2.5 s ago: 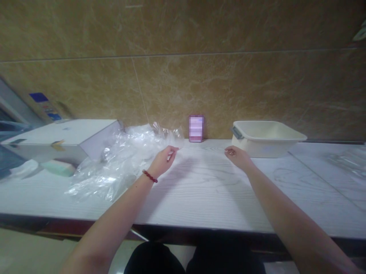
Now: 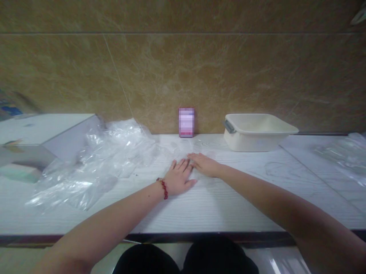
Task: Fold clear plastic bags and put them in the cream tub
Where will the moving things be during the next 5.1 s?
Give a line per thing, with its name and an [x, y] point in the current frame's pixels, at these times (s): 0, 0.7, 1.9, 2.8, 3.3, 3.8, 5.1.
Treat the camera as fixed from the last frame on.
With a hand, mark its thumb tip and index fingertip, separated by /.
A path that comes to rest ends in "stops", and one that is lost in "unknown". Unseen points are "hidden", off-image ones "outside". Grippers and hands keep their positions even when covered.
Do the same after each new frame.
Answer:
clear plastic bag: [193, 160] [199, 159] [203, 161] [200, 160] [200, 161] [198, 161] [184, 163]
left hand: [197, 182]/[193, 164] [210, 175]/[205, 162] [214, 180]/[207, 164] [195, 160]/[196, 160] [193, 163]/[194, 158] [189, 160]/[191, 160] [163, 149]/[163, 150]
right hand: [191, 163]/[186, 156] [213, 153]/[214, 154] [212, 154]/[213, 148] [209, 157]/[206, 157] [208, 164]/[204, 158] [207, 167]/[202, 160] [202, 158]/[199, 155]

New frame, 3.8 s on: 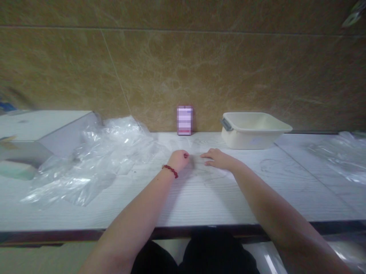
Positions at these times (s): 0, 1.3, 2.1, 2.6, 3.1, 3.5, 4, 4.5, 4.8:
clear plastic bag: [196, 158] [182, 160] [181, 162] [181, 163] [181, 163] [181, 163] [181, 163] stops
left hand: [187, 157]/[189, 157] [162, 147]/[162, 148] [166, 141]/[168, 143] [173, 157]/[170, 154] [172, 155]/[172, 152] [173, 157]/[172, 152] [172, 156]/[171, 150] [172, 152]/[173, 149] [173, 151]/[175, 149]
right hand: [205, 164]/[200, 157] [200, 155]/[197, 152] [180, 147]/[177, 146] [186, 152]/[183, 153] [188, 151]/[183, 152] [187, 150]/[182, 151] [188, 149]/[186, 148] [208, 186]/[204, 180] [205, 178]/[203, 177]

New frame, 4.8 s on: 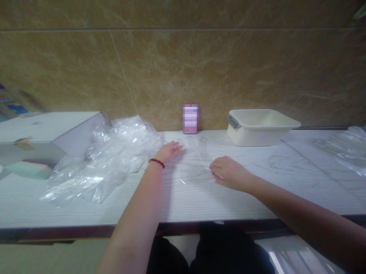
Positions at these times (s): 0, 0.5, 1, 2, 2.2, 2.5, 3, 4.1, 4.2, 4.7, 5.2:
clear plastic bag: [193, 160] [195, 153] [195, 142] [197, 153] [197, 154] [197, 153] [196, 153] [194, 152] [195, 152] [198, 152] [199, 154]
left hand: [181, 149]/[182, 147] [180, 146]/[187, 146] [186, 146]/[189, 145] [188, 151]/[185, 153] [186, 149]/[182, 152] [185, 149]/[183, 150] [183, 146]/[177, 140] [174, 138]/[174, 138] [175, 138]/[176, 139] [193, 151]/[193, 145] [198, 158]/[198, 151]
right hand: [215, 174]/[212, 174] [212, 152]/[211, 152] [207, 135]/[208, 134] [210, 153]/[212, 154] [211, 151]/[213, 150] [210, 148]/[210, 144] [211, 150]/[210, 146] [216, 141]/[217, 142] [216, 141]/[216, 141] [215, 144]/[214, 145] [212, 165]/[210, 164]

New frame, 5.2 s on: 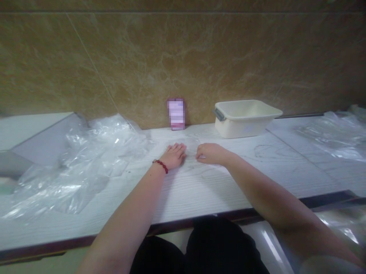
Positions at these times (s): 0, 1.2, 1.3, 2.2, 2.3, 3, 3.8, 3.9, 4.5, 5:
clear plastic bag: [186, 150] [182, 149] [182, 149] [189, 149] [189, 149] [191, 138] [186, 151] [188, 149] [191, 149] [190, 142]
left hand: [185, 155]/[186, 147] [164, 137]/[163, 136] unknown
right hand: [199, 160]/[197, 160] [198, 144]/[194, 143] [197, 144]/[194, 143] [195, 155]/[193, 146] [198, 157]/[194, 151] [202, 135]/[198, 131] [196, 143]/[194, 143] [197, 143]/[194, 140] [202, 142]/[204, 142] [203, 134]/[203, 130]

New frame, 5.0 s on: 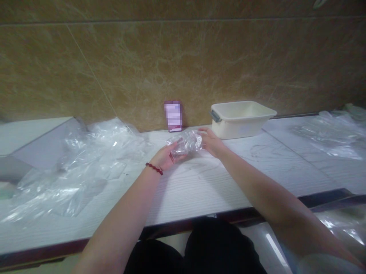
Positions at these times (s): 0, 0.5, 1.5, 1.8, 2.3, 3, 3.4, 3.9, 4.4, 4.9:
clear plastic bag: [186, 143] [184, 140] [184, 142] [183, 142] [184, 142] [183, 144] [186, 146] [187, 145] [187, 144] [190, 153]
left hand: [178, 144]/[183, 139] [175, 141]/[179, 136] [181, 152]/[181, 139] [181, 152]/[182, 139] [184, 158]/[187, 147] [184, 159]/[187, 154] [185, 163]/[188, 157] [183, 150]/[185, 148] [185, 152]/[186, 150] [184, 152]/[188, 145]
right hand: [199, 135]/[199, 132] [195, 141]/[197, 136] [197, 137]/[198, 139] [195, 141]/[196, 142] [197, 141]/[196, 141] [197, 140]/[198, 142] [196, 141]/[199, 141] [197, 139]/[201, 137] [196, 136]/[197, 141] [195, 136]/[198, 142]

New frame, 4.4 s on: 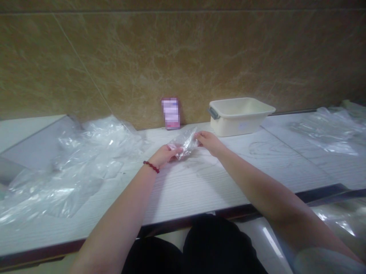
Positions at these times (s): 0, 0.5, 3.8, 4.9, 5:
clear plastic bag: [185, 142] [188, 151] hidden hidden hidden
left hand: [183, 150]/[184, 148] [182, 150]/[185, 143] [177, 149]/[179, 143] [147, 142]/[148, 147] [152, 141]/[152, 147]
right hand: [193, 134]/[195, 139] [193, 134]/[196, 140] [222, 109]/[221, 108] [168, 139]/[167, 140] [164, 141]/[164, 140]

